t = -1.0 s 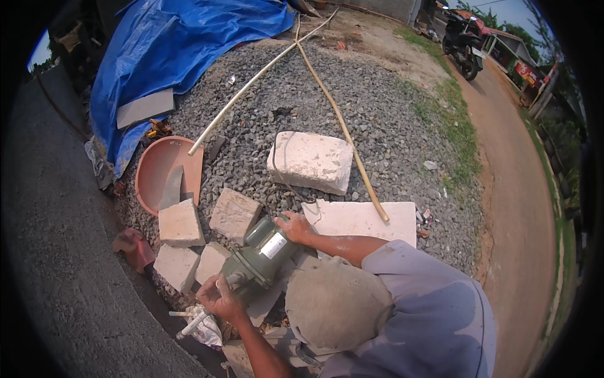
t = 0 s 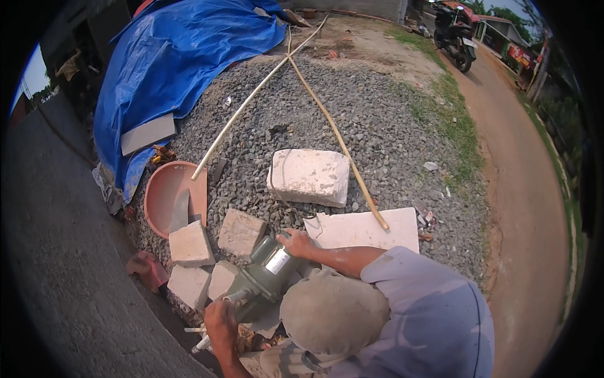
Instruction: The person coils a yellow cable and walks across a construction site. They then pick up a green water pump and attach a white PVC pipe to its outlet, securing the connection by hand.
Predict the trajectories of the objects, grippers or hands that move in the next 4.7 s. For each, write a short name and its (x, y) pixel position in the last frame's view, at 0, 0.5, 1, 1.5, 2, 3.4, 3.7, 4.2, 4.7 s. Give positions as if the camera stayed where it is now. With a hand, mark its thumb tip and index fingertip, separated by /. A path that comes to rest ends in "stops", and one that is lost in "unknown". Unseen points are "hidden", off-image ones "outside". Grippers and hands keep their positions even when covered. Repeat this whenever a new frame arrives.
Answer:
left hand: (232, 306)/(228, 304) (239, 311)/(236, 308) outside unknown
right hand: (279, 238)/(287, 230) (283, 245)/(294, 237) (341, 296)/(349, 290) (390, 301)/(395, 287) (384, 328)/(389, 305) (419, 334)/(422, 313) (438, 307)/(437, 286) (450, 296)/(444, 281) (508, 252)/(502, 254)

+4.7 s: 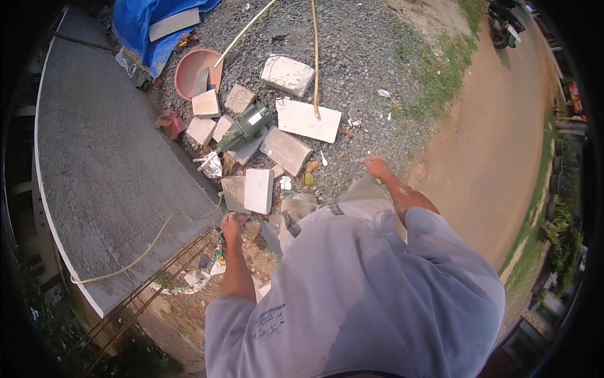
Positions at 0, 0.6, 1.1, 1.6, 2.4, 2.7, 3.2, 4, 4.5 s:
left hand: (234, 217)/(236, 216) (334, 157)/(331, 162) (324, 175)/(320, 171) (364, 69)/(364, 72) (387, 37)/(384, 44) (381, 10)/(377, 14) outside outside outside
right hand: (360, 160)/(364, 162) (430, 201)/(429, 201) (457, 143)/(454, 144) (454, 142)/(452, 146) (454, 27)/(450, 31) (460, 46)/(458, 50) (462, 33)/(461, 35) outside outside

